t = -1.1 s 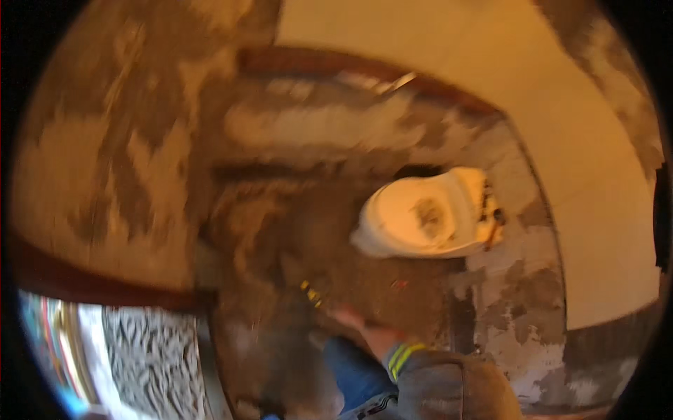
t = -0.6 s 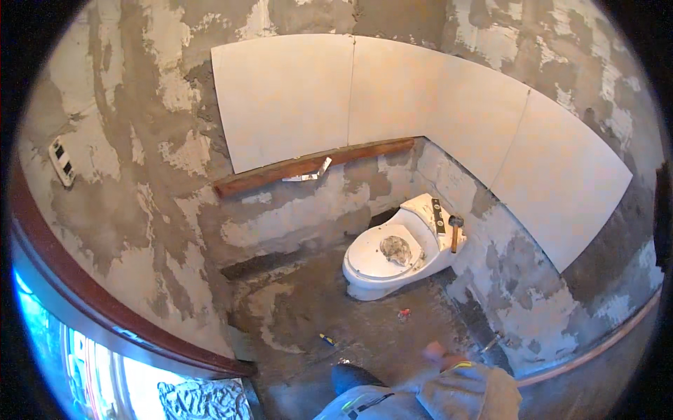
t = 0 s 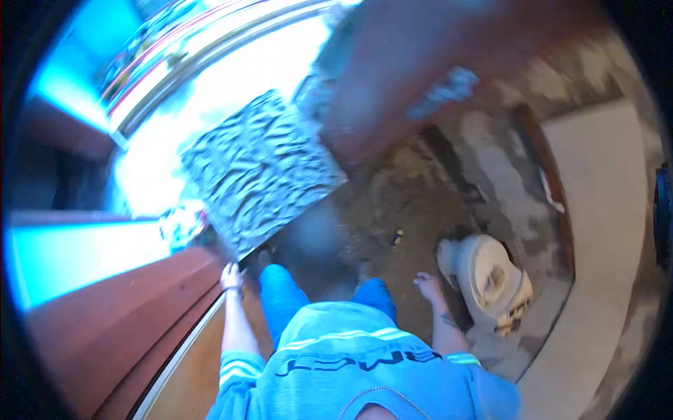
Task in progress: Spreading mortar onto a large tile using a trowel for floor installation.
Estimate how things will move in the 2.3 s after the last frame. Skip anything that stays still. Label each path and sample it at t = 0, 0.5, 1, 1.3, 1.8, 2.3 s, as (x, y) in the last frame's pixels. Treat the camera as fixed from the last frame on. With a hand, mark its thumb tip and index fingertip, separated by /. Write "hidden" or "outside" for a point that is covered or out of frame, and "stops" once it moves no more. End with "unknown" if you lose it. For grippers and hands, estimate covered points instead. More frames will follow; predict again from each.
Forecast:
large square tile coated with mortar: (261, 173) (261, 173) (187, 287) (194, 288) (208, 295) (222, 288)
left hand: (222, 274)/(222, 270) (173, 332)/(178, 333) (169, 331)/(171, 326) (173, 332)/(175, 328) (181, 337)/(183, 330) (186, 324)/(187, 319)
right hand: (402, 277)/(405, 270) (221, 245)/(227, 245) (207, 239)/(211, 246) (214, 239)/(214, 248) (222, 247)/(222, 244) (244, 242)/(245, 240)

